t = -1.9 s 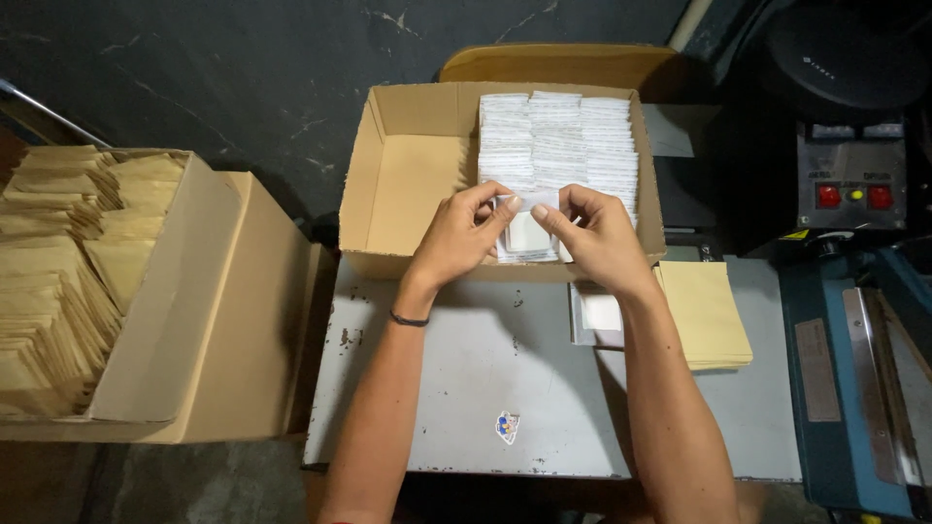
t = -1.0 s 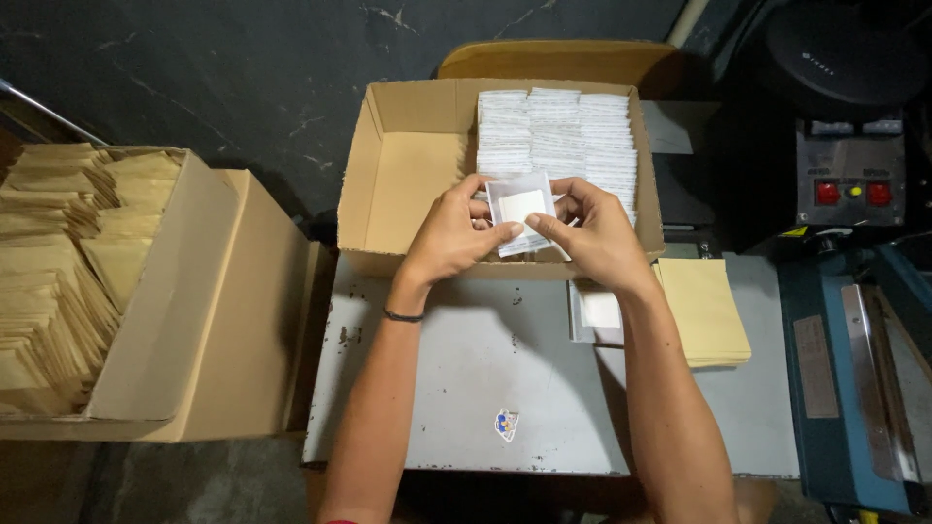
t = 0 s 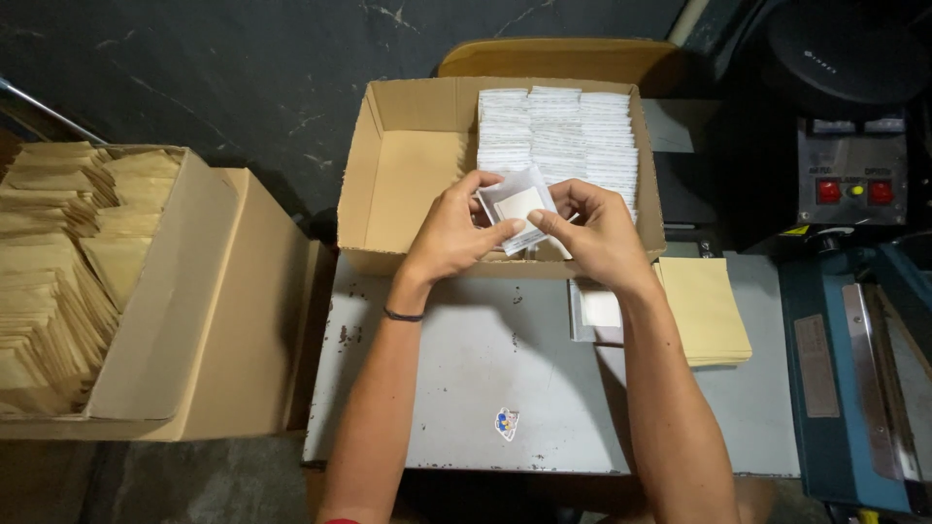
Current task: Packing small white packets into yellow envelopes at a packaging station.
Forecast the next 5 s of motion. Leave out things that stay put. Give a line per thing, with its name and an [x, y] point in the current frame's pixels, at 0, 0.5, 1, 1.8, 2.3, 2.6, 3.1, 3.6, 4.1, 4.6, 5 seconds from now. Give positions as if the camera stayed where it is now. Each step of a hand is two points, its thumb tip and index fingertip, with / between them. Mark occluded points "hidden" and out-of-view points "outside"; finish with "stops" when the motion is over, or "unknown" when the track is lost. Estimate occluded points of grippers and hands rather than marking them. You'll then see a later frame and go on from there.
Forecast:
small white translucent packet: [520, 210] [522, 222] [525, 226] [518, 217] [514, 206] [518, 197] [549, 199] [580, 244] [625, 287] [612, 315] [606, 310]
left hand: [516, 226]/[505, 181] [524, 210]/[519, 200] [521, 204]/[522, 202] [507, 192]/[506, 190] [481, 186]/[493, 174] [486, 182]/[502, 180] [538, 210]/[531, 192] [563, 241]/[552, 239] [622, 307]/[610, 281] [597, 328]/[588, 319] [592, 320]/[578, 313]
right hand: [526, 215]/[531, 202] [528, 212]/[532, 204] [530, 206]/[531, 202] [529, 222]/[535, 197] [513, 259]/[516, 192] [532, 215]/[526, 199] [553, 198]/[556, 195] [583, 241]/[585, 238] [621, 309]/[631, 289] [626, 333]/[647, 319] [624, 325]/[632, 321]

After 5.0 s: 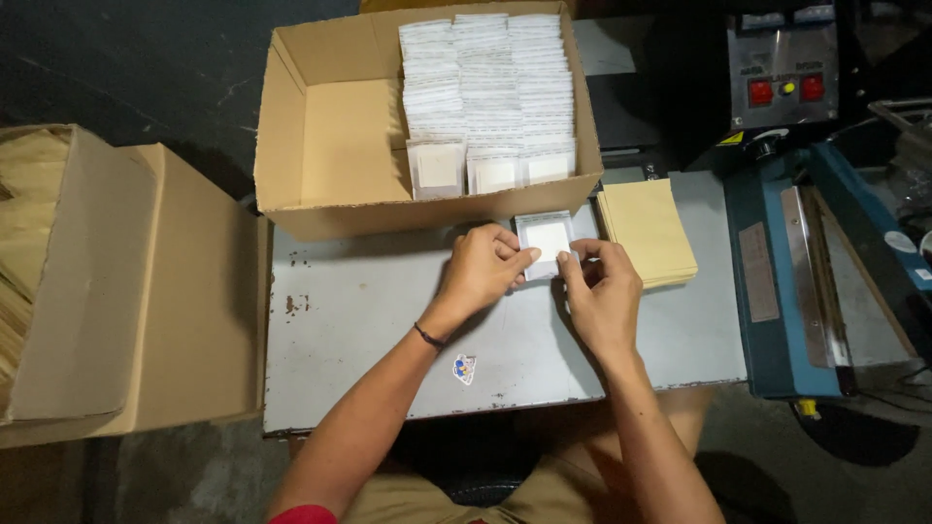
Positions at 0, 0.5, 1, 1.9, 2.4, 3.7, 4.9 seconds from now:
small white translucent packet: [546, 243] [548, 244] [548, 245] [548, 243] [551, 243] [519, 247] [519, 247]
left hand: [533, 254]/[521, 250] [529, 248]/[521, 251] [526, 247]/[518, 251] [540, 273]/[524, 248] [534, 289]/[523, 259] [519, 236]/[503, 234] [407, 153]/[402, 140]
right hand: [566, 256]/[574, 250] [578, 258]/[577, 253] [587, 251]/[583, 245] [559, 260]/[566, 252] [577, 257]/[578, 247] [551, 242]/[559, 263] [476, 146]/[470, 143]

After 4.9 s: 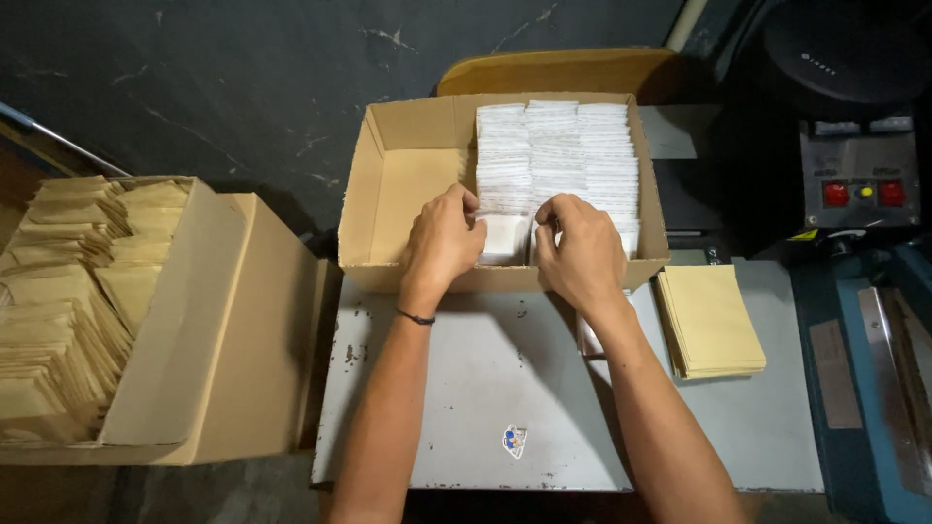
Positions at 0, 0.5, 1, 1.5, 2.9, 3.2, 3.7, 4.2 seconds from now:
small white translucent packet: [502, 237] [505, 240] [509, 230] [532, 220] [525, 241] [520, 242] [533, 238] [541, 247]
left hand: [479, 225]/[474, 212] [475, 224]/[479, 224] [483, 215]/[481, 212] [513, 209]/[500, 192] [544, 220]/[553, 205] [546, 215]/[552, 211] [540, 215]/[534, 224] [534, 221]/[534, 233]
right hand: [548, 225]/[543, 223] [548, 227]/[542, 225] [550, 226]/[544, 216] [547, 218]/[546, 209] [515, 275]/[522, 288] [512, 280]/[518, 289] [529, 270]/[535, 278] [545, 245]/[552, 258]

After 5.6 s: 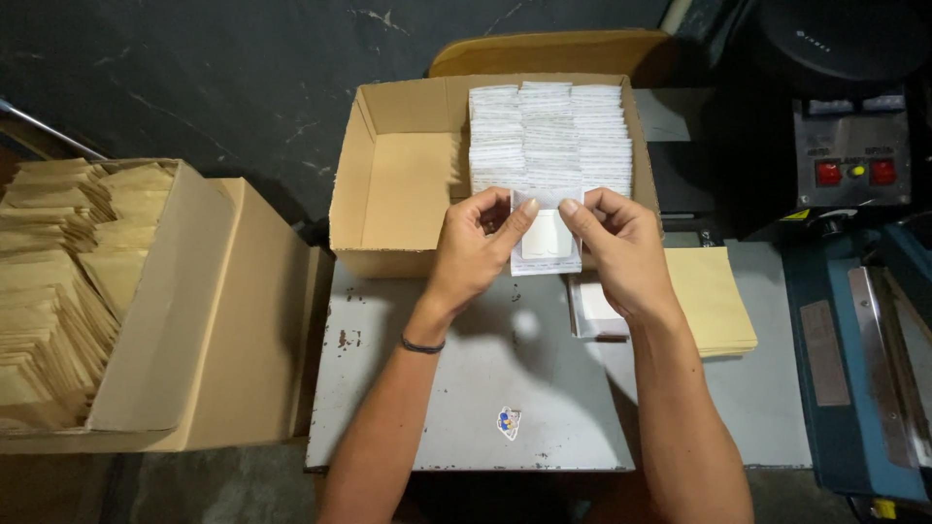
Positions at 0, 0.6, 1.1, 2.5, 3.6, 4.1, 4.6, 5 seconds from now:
small white translucent packet: [545, 233] [543, 232] [542, 231] [590, 240] [606, 309] stops
left hand: [539, 202]/[531, 218] [528, 199]/[526, 216] [541, 210]/[529, 207] [570, 247]/[559, 245] [588, 315]/[573, 306] [585, 309]/[569, 300] [585, 308]/[572, 298] [595, 309]/[584, 295]
right hand: [561, 206]/[559, 225] [553, 222]/[562, 241] [533, 231]/[546, 236] [574, 248]/[590, 214] [623, 313]/[646, 309] [624, 307]/[636, 307] [622, 302]/[633, 308] [622, 319]/[622, 305]

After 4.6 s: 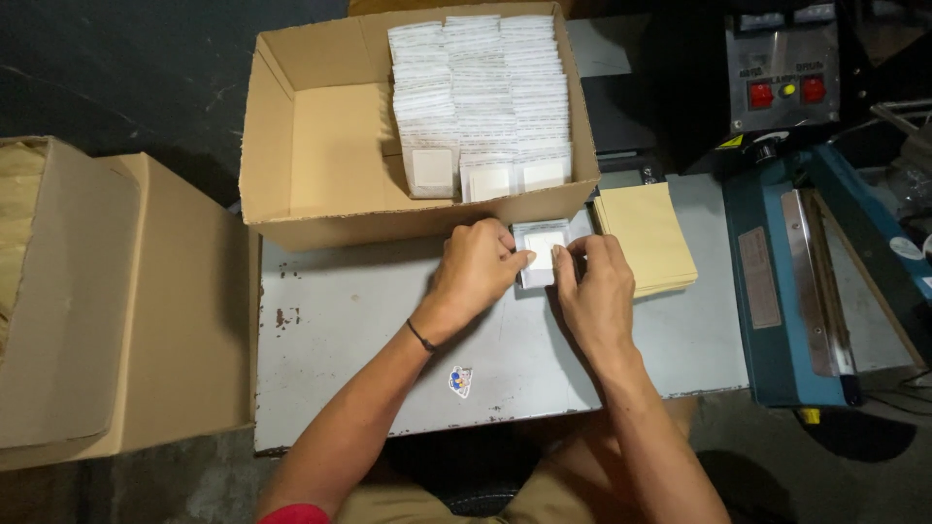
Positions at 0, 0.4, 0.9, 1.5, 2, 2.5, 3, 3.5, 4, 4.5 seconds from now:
small white translucent packet: [542, 253] [545, 252] [541, 252] [542, 250] [543, 251] [514, 262] stops
left hand: [523, 258]/[510, 249] [532, 258]/[520, 245] [532, 293]/[528, 267] [530, 286]/[531, 271] [532, 287]/[531, 271] [519, 261]/[506, 266] [393, 159]/[392, 152] [407, 169]/[402, 165] [411, 168]/[406, 162] [404, 158]/[408, 154]
right hand: [560, 248]/[572, 253] [558, 266]/[557, 251] [551, 283]/[544, 256] [551, 282]/[542, 262] [550, 282]/[543, 266] [539, 261]/[533, 253] [465, 156]/[457, 147] [442, 164]/[442, 162] stops

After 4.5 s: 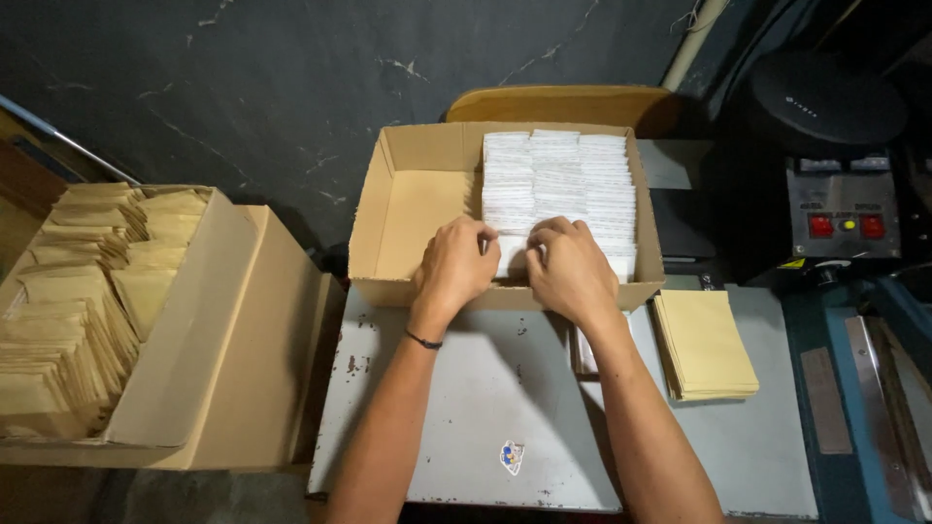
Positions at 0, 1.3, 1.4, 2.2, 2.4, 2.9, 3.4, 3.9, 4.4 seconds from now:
small white translucent packet: [511, 258] [524, 244] [524, 249] stops
left hand: [493, 242]/[495, 240] [519, 263]/[508, 219] [516, 265]/[510, 228] [517, 277]/[513, 251] [517, 269]/[511, 247] [513, 264]/[509, 248] [520, 281]/[514, 255] stops
right hand: [534, 251]/[531, 249] [542, 241]/[549, 216] [537, 245]/[546, 223] [538, 234]/[536, 234] [534, 243]/[535, 243] [528, 247]/[536, 240] [535, 237]/[538, 238] [539, 232]/[537, 242] [534, 244]/[541, 258]

